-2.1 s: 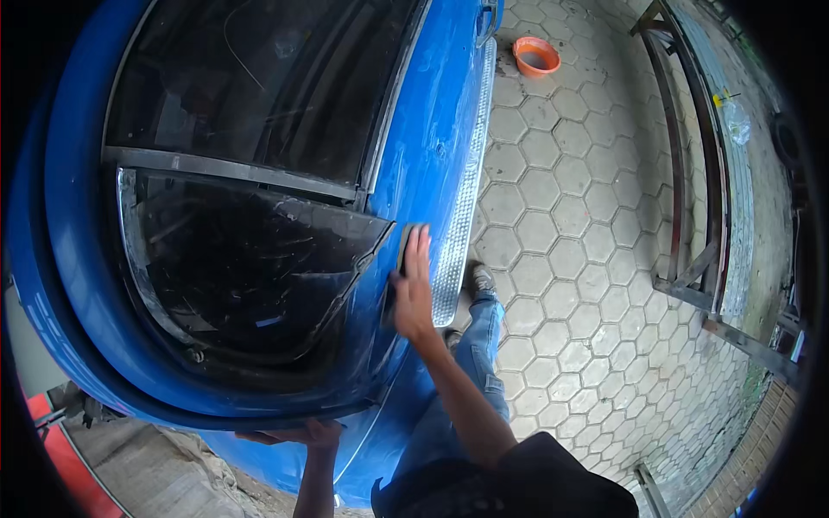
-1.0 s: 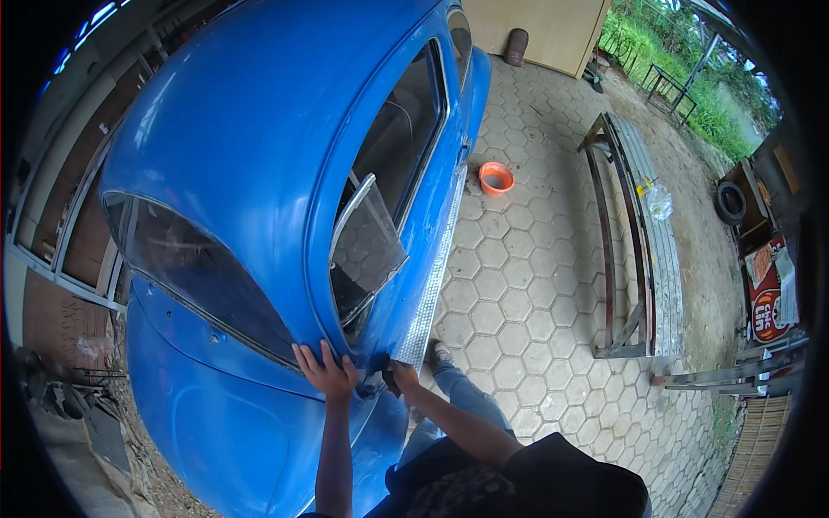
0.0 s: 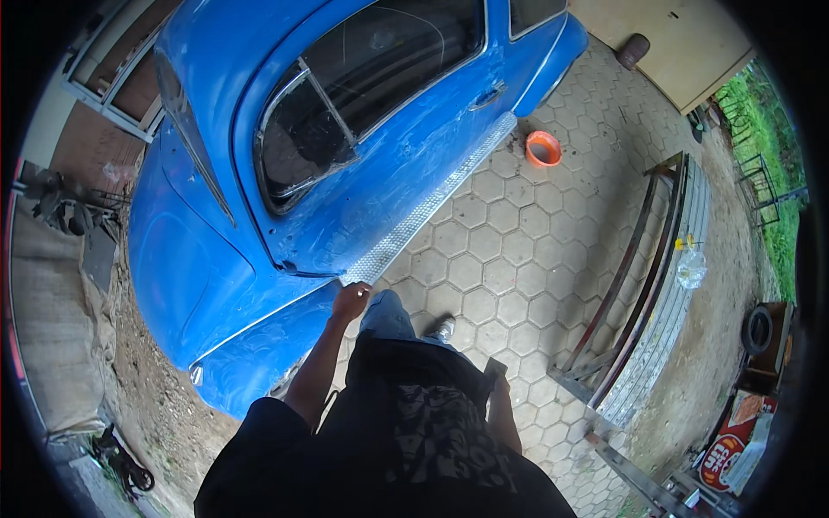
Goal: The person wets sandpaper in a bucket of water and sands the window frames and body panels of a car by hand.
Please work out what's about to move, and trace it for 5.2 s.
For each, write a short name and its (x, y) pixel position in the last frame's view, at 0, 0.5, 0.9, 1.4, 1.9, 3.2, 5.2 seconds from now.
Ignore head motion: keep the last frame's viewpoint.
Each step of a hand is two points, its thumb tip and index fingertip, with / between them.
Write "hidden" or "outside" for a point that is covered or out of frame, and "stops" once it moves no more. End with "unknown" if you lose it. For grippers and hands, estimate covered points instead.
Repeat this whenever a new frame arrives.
dark gray sandpaper sheet: (494, 374) (524, 306) (564, 240) (536, 160) (537, 163) (501, 152) (604, 241)
left hand: (366, 291)/(369, 288) (385, 260)/(364, 243) (329, 241)/(310, 255) (367, 199)/(347, 214) (378, 193)/(360, 210) (345, 214)/(333, 234) (492, 228)/(486, 223)
right hand: (496, 367)/(494, 369) (520, 301)/(524, 300) (561, 239)/(564, 241) (528, 158)/(530, 159) (532, 163)/(533, 163) (498, 155)/(498, 149) (601, 240)/(601, 239)

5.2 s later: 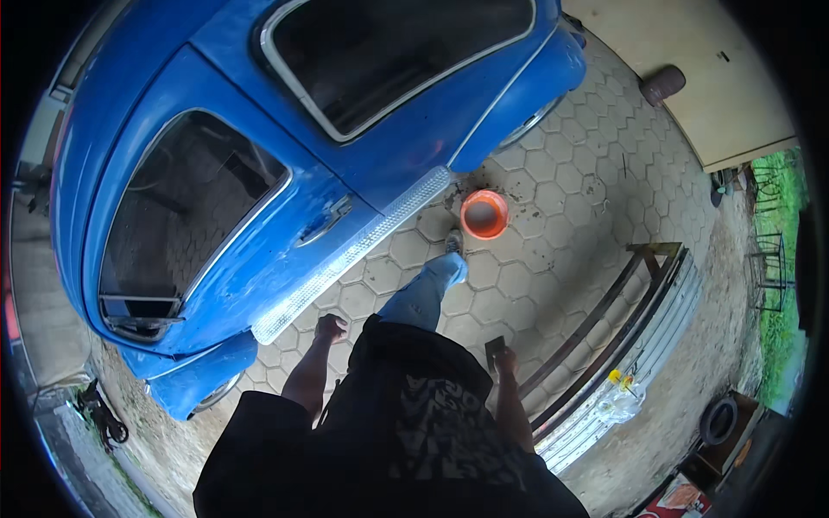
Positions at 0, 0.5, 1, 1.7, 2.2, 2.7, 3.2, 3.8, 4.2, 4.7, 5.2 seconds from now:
dark gray sandpaper sheet: (495, 352) (515, 263) (467, 218) (486, 217) (509, 217) (425, 286) (400, 245) (282, 317) (239, 329) (215, 327) (197, 328)
left hand: (344, 335)/(342, 327) (459, 228)/(458, 227) (459, 228)/(453, 225) (486, 214)/(478, 213) (496, 199)/(492, 205) (394, 310)/(403, 299) (446, 402)/(454, 404) (371, 411)/(379, 407) (366, 413)/(372, 408) (324, 434)/(329, 429) (262, 432)/(267, 429)
right hand: (490, 351)/(494, 347) (519, 264)/(521, 261) (473, 219)/(473, 215) (491, 212)/(485, 213) (510, 206)/(502, 204) (427, 285)/(421, 280) (400, 248)/(397, 246) (277, 315)/(279, 320) (237, 331)/(241, 331) (209, 328)/(213, 322) (191, 327)/(196, 325)

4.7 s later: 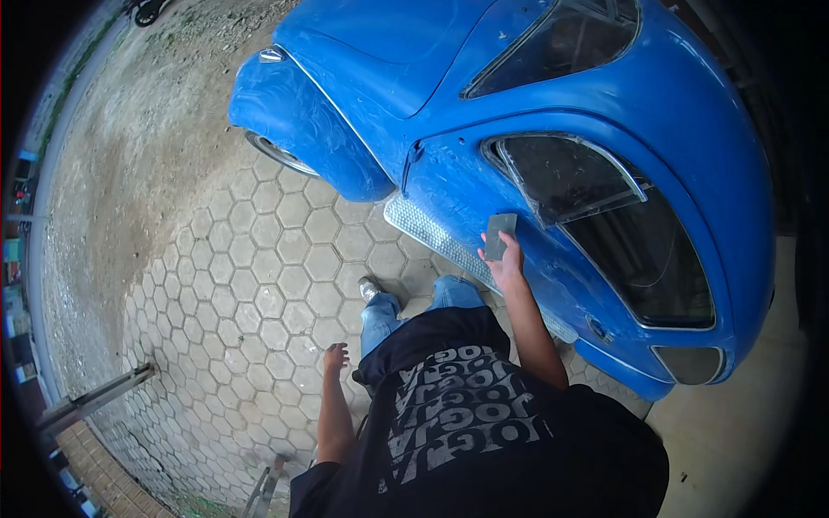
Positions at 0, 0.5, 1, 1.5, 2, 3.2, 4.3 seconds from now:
dark gray sandpaper sheet: (500, 236) (486, 202) (471, 199) (455, 208) (454, 196) (491, 205) (485, 195)
left hand: (341, 346)/(345, 345) (301, 268)/(305, 271) (314, 229)/(315, 234) (321, 190)/(321, 196) (307, 187)/(311, 189) (324, 160)/(319, 172) (330, 164)/(323, 177)
right hand: (501, 232)/(497, 225) (489, 196)/(481, 194) (474, 200)/(475, 187) (458, 200)/(470, 193) (457, 187)/(467, 209) (485, 194)/(491, 212) (488, 190)/(495, 214)

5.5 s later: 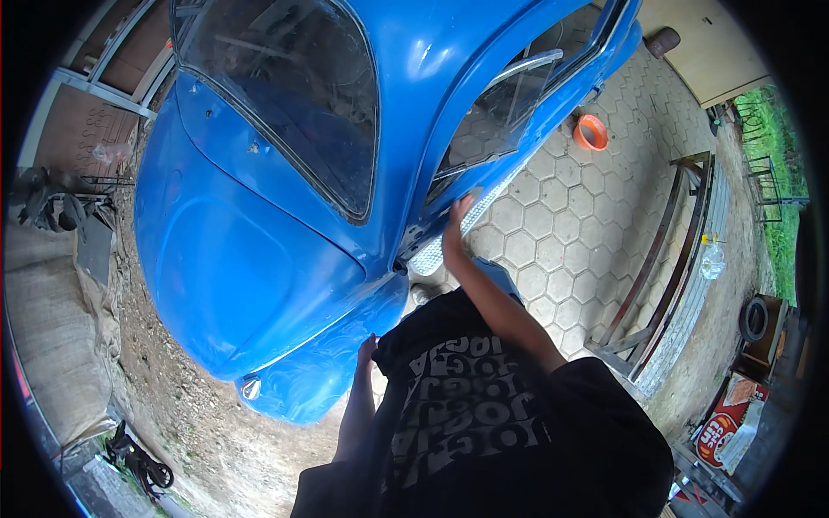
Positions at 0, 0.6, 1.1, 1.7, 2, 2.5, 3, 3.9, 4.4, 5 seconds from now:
dark gray sandpaper sheet: (464, 201) (465, 218) (448, 220) (452, 218) (458, 226) (448, 228) (480, 236) (572, 232) (589, 218) (590, 154)
left hand: (372, 331)/(382, 337) (380, 327)/(390, 334) (379, 329)/(391, 336) (383, 338)/(395, 342) (381, 327)/(393, 332) (389, 305)/(400, 310) (397, 317)/(407, 319) (562, 214)/(563, 217) (588, 209)/(577, 198) (573, 162)/(571, 146)
right hand: (457, 202)/(467, 198) (475, 202)/(443, 208) (477, 196)/(442, 202) (487, 194)/(450, 198) (483, 201)/(455, 207) (453, 227)/(452, 227) (482, 234)/(486, 231) (592, 219)/(586, 213) (602, 209)/(596, 209) (599, 145)/(594, 142)

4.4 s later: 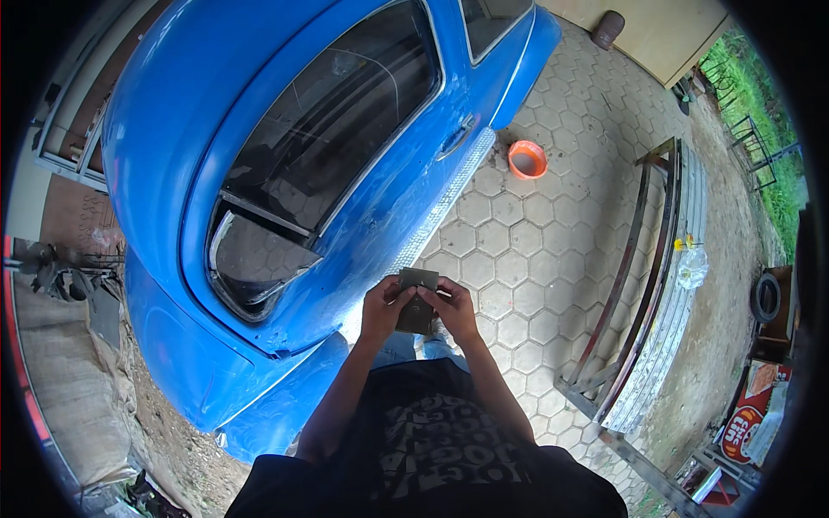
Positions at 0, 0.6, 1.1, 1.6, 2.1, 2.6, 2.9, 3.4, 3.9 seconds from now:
dark gray sandpaper sheet: (416, 299) (437, 216) (460, 132) (421, 20) (401, 12) outside (375, 17) (354, 37) (300, 85)
left hand: (413, 290)/(406, 278) (401, 238)/(399, 220) (378, 218)/(377, 205) (318, 107)/(312, 92) (253, 137)/(239, 132) (246, 164)/(232, 160) (257, 157)/(236, 153) (278, 164)/(257, 140) (281, 163)/(257, 139)
right hand: (425, 288)/(426, 286) (444, 202)/(444, 198) (449, 123)/(462, 120) (418, 37)/(410, 19) (401, 19)/(387, 9) (412, 2)/outside (375, 34)/(359, 31) (348, 69)/(329, 67) (303, 116)/(282, 111)

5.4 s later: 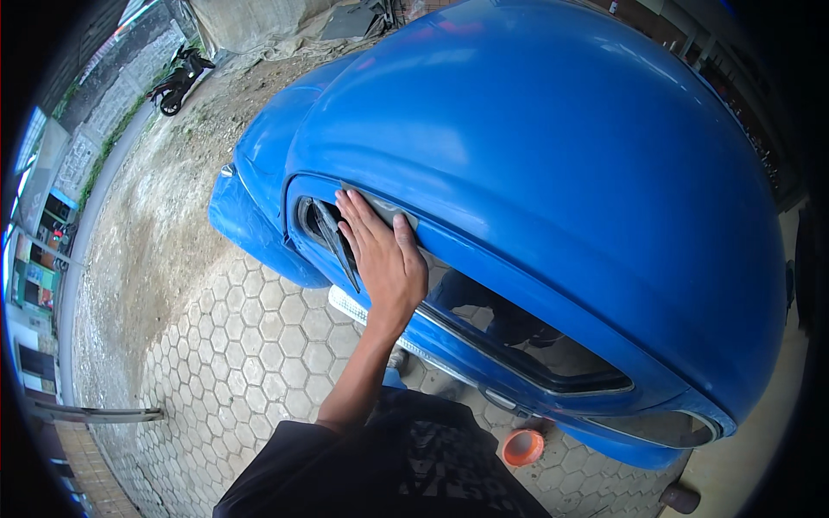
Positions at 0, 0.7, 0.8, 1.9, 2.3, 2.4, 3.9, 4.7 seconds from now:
dark gray sandpaper sheet: (380, 211) (397, 216) (382, 209) (314, 238) (319, 243) (328, 249) (331, 284) (392, 333)
left hand: (396, 217)/(349, 192) (412, 216)/(363, 191) (398, 208)/(353, 185) (304, 231)/(319, 231) (308, 238)/(319, 240) (313, 243)/(318, 244) (346, 288)/(332, 292) (389, 331)/(387, 322)
right hand: (481, 409)/(478, 404) (485, 416)/(481, 411) (485, 415)/(481, 411) (458, 424)/(456, 422) (432, 422)/(432, 418) (425, 426)/(427, 423) (415, 455)/(416, 452) (469, 467)/(469, 464)

